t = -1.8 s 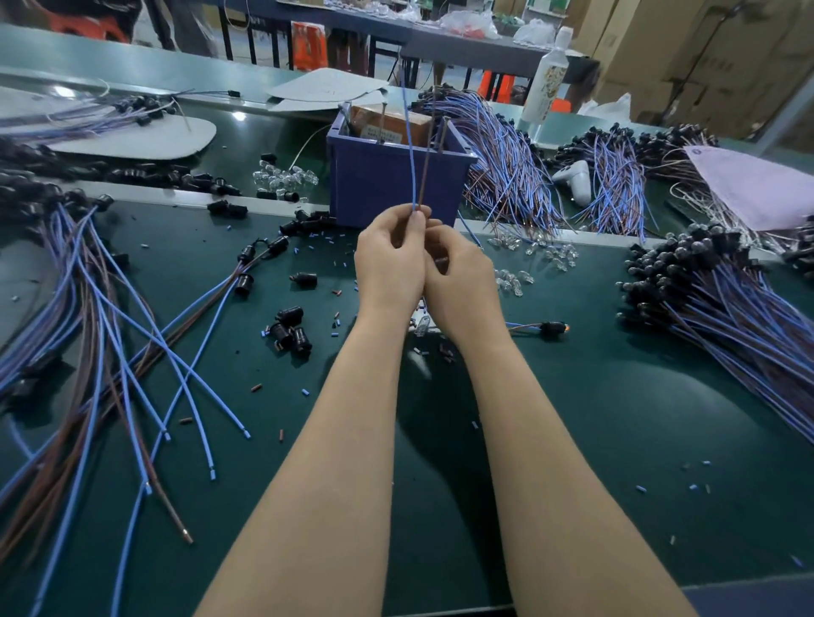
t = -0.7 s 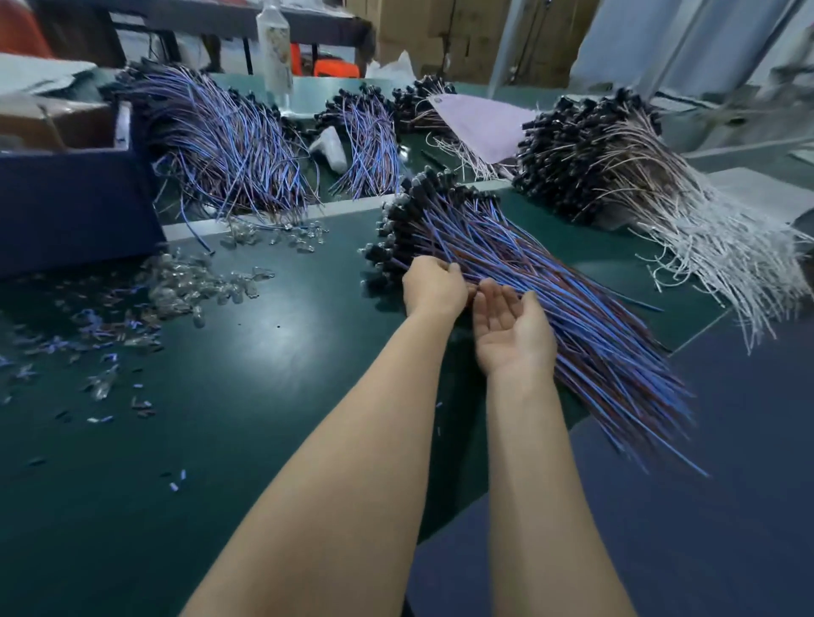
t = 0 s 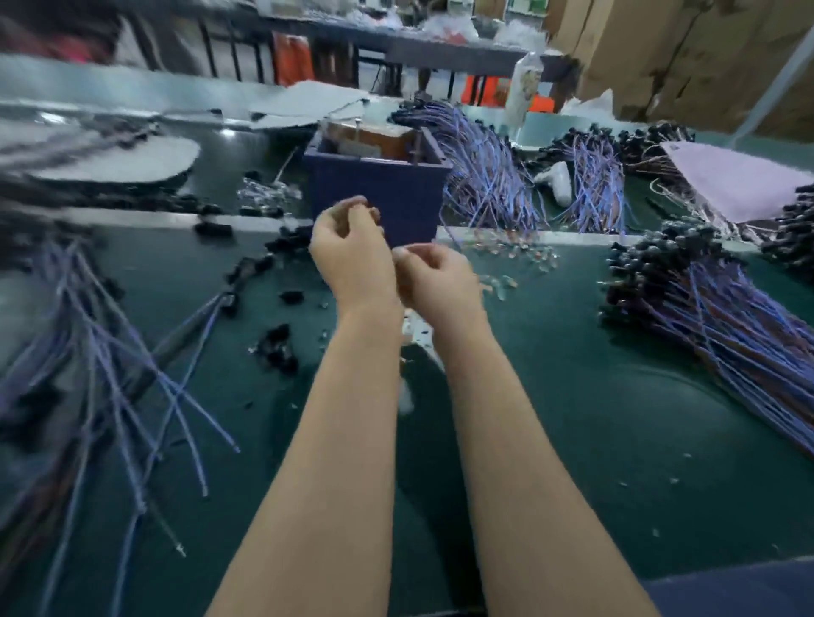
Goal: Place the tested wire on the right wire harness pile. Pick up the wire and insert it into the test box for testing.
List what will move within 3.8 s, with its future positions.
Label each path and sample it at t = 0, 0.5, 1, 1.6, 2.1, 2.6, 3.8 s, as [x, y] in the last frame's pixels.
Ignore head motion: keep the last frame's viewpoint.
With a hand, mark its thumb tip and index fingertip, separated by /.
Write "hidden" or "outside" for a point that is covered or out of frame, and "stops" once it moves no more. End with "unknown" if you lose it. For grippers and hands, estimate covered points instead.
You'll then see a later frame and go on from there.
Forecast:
blue and brown wire with black lamp socket: [195, 356] [195, 356] [195, 356] [195, 356] [173, 353] [346, 258] [466, 254]
small black socket: hidden hidden [361, 183] [277, 248] hidden hidden hidden
left hand: [359, 211]/[367, 205] [108, 246]/[110, 238] [319, 208]/[327, 220] [210, 229]/[212, 219] [197, 253]/[199, 250] [308, 251]/[319, 281] [405, 261]/[411, 265]
right hand: [397, 254]/[388, 259] [212, 290]/[217, 277] [370, 178]/[365, 174] [278, 250]/[269, 236] [254, 262]/[247, 259] [411, 228]/[421, 230] [487, 247]/[487, 248]

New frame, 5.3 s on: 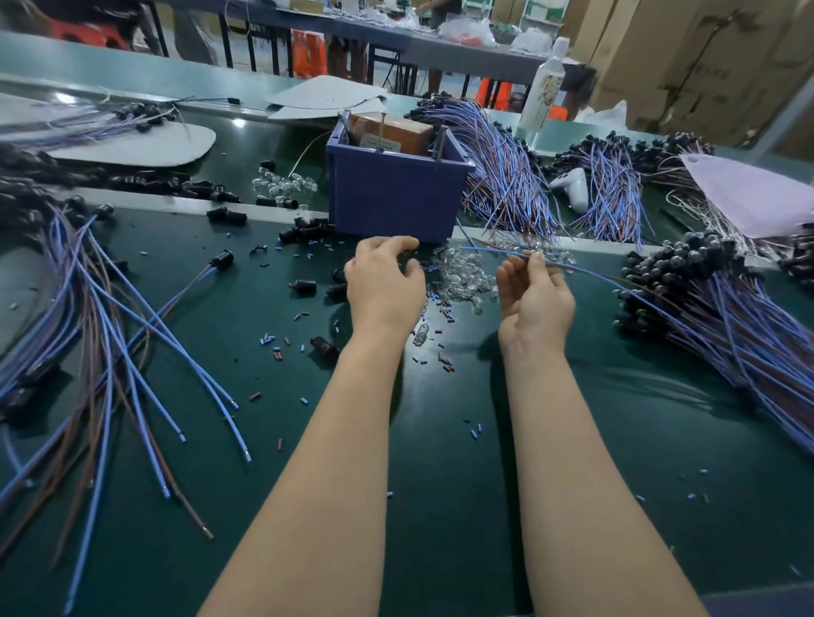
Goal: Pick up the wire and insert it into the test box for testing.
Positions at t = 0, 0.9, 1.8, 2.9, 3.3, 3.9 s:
blue and brown wire with black lamp socket: [560, 266] [440, 275] [437, 292] stops
left hand: [409, 254]/[414, 237] [375, 234]/[393, 239] [386, 241]/[398, 242] [405, 240]/[415, 241] [406, 241]/[415, 244] [413, 234]/[423, 228]
right hand: [529, 253]/[523, 257] [439, 239]/[435, 278] [471, 260]/[476, 237] [460, 263]/[458, 235] [469, 270]/[470, 248] [452, 259]/[439, 253]

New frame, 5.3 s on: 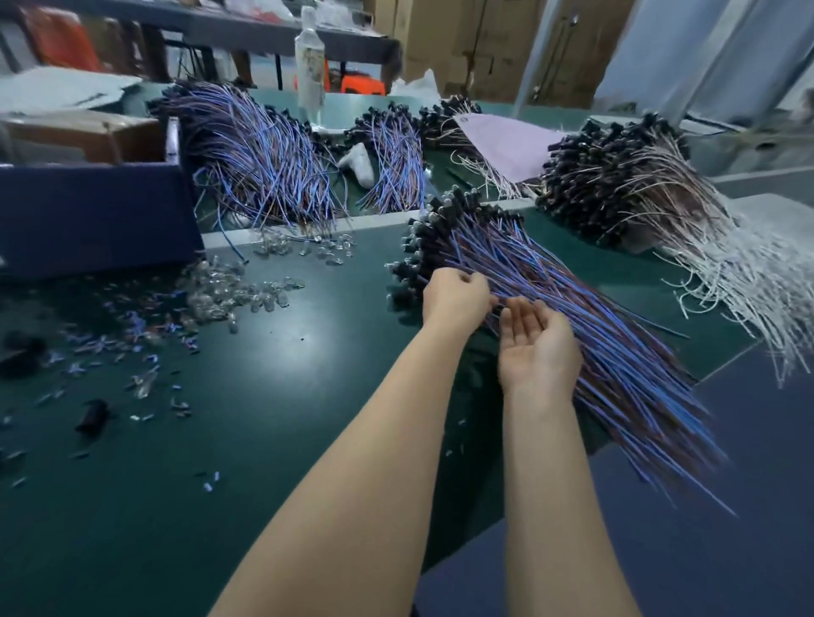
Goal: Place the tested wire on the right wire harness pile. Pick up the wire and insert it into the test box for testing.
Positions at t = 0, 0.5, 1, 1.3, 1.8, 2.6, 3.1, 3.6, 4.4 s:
blue and brown wire with black lamp socket: hidden hidden hidden outside outside [229, 241] [249, 245] [277, 255] [329, 268]
left hand: [473, 279]/[490, 297] outside outside outside outside [155, 291]/[185, 313] [129, 286]/[153, 280] [125, 280]/[127, 289] [85, 303]/[85, 266]
right hand: [535, 307]/[523, 299] [27, 291]/[27, 299] outside outside [5, 344]/outside [225, 228]/[201, 235] [187, 251]/[168, 266] [247, 240]/[227, 252] [276, 249]/[256, 256]

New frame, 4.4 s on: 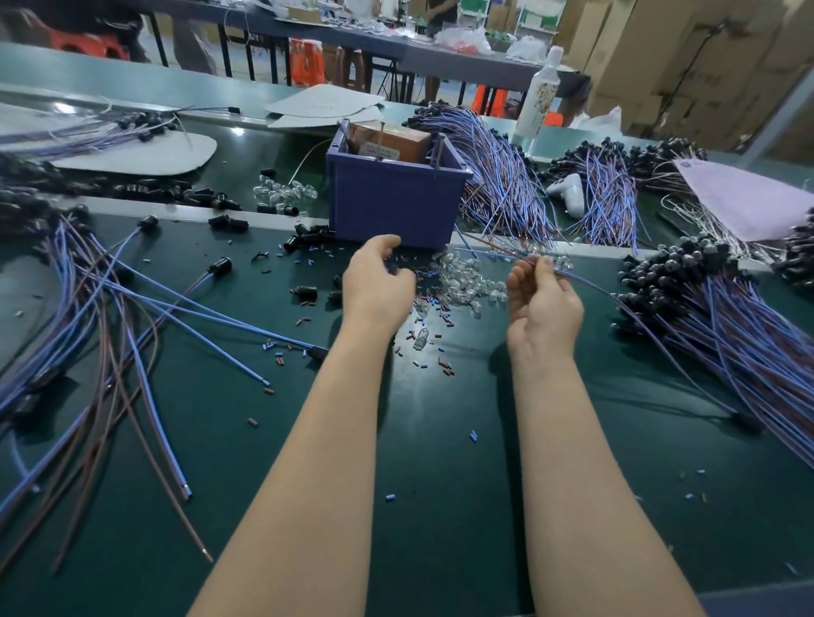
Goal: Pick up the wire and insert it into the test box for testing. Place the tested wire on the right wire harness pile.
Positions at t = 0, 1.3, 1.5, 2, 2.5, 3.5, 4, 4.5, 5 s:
blue and brown wire with black lamp socket: [591, 285] [428, 265] [427, 265] [424, 302] [418, 299] [416, 301] [417, 300] [437, 243] outside
left hand: [397, 267]/[399, 239] [424, 259]/[434, 262] [422, 255]/[429, 260] [388, 241]/[400, 244] [385, 246]/[398, 249] [388, 249]/[397, 249] [391, 245]/[400, 245] [432, 216]/[444, 214] [740, 230]/[786, 267]
right hand: [539, 258]/[529, 260] [430, 267]/[415, 277] [429, 265]/[418, 275] [451, 257]/[446, 242] [432, 261]/[428, 243] [432, 263]/[426, 245] [431, 261]/[425, 241] [434, 241]/[423, 251] outside

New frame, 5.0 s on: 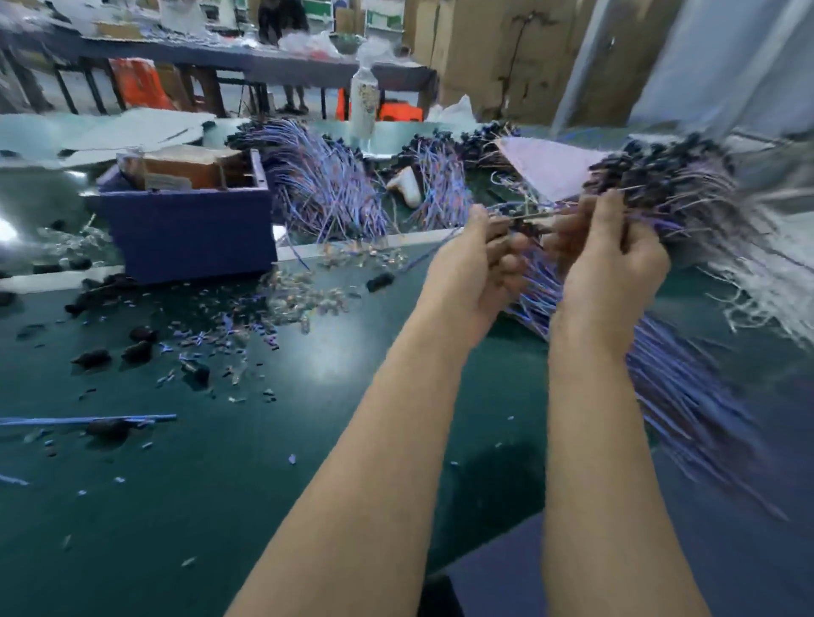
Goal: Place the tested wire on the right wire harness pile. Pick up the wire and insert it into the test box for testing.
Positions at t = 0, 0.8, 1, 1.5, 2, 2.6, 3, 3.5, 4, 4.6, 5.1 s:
blue and brown wire with black lamp socket: [528, 219] [549, 287] hidden hidden hidden hidden hidden hidden hidden hidden hidden
blue and brown wire with black lamp socket: hidden hidden hidden hidden outside outside [35, 288] [158, 256] [307, 265] [376, 271] [346, 273]
left hand: [480, 206]/[515, 231] [527, 270]/[540, 267] [396, 236]/[408, 226] outside outside outside outside [125, 278]/[150, 290] [242, 293]/[254, 297] [159, 295]/[172, 303] [210, 269]/[224, 280]
right hand: [614, 190]/[580, 207] [573, 301]/[567, 288] [440, 262]/[433, 252] outside outside outside outside [256, 197]/[244, 189] [338, 249]/[328, 257] [374, 255]/[355, 266] [330, 257]/[313, 272]

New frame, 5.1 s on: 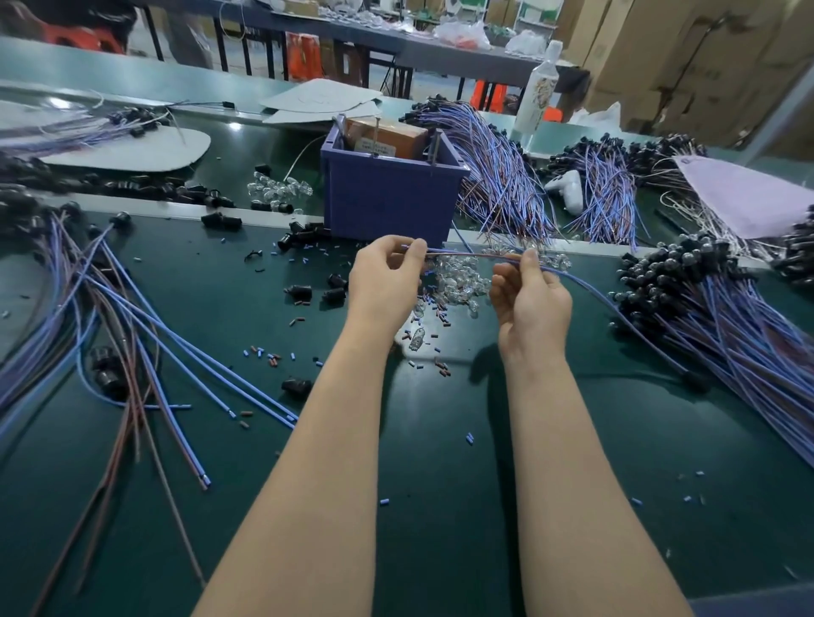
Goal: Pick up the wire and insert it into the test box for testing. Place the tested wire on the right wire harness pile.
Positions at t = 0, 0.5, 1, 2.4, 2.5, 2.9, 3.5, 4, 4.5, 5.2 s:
blue and brown wire with black lamp socket: [553, 270] [578, 288] [509, 281] [428, 297] [425, 297] [424, 301] [421, 300] [430, 234] outside [757, 361]
left hand: [420, 237]/[425, 249] [383, 234]/[406, 252] [442, 246]/[459, 245] [392, 244]/[398, 237] [395, 249]/[401, 241] [393, 251]/[400, 243] [396, 255]/[400, 242] [425, 214]/[440, 215] [751, 229]/[787, 253] [729, 326]/[737, 352]
right hand: [526, 249]/[510, 261] [554, 262]/[538, 267] [475, 250]/[455, 258] [445, 269]/[449, 242] [440, 271]/[438, 247] [438, 280]/[440, 253] [434, 282]/[429, 255] [426, 246]/[416, 258] outside [807, 383]/[793, 370]

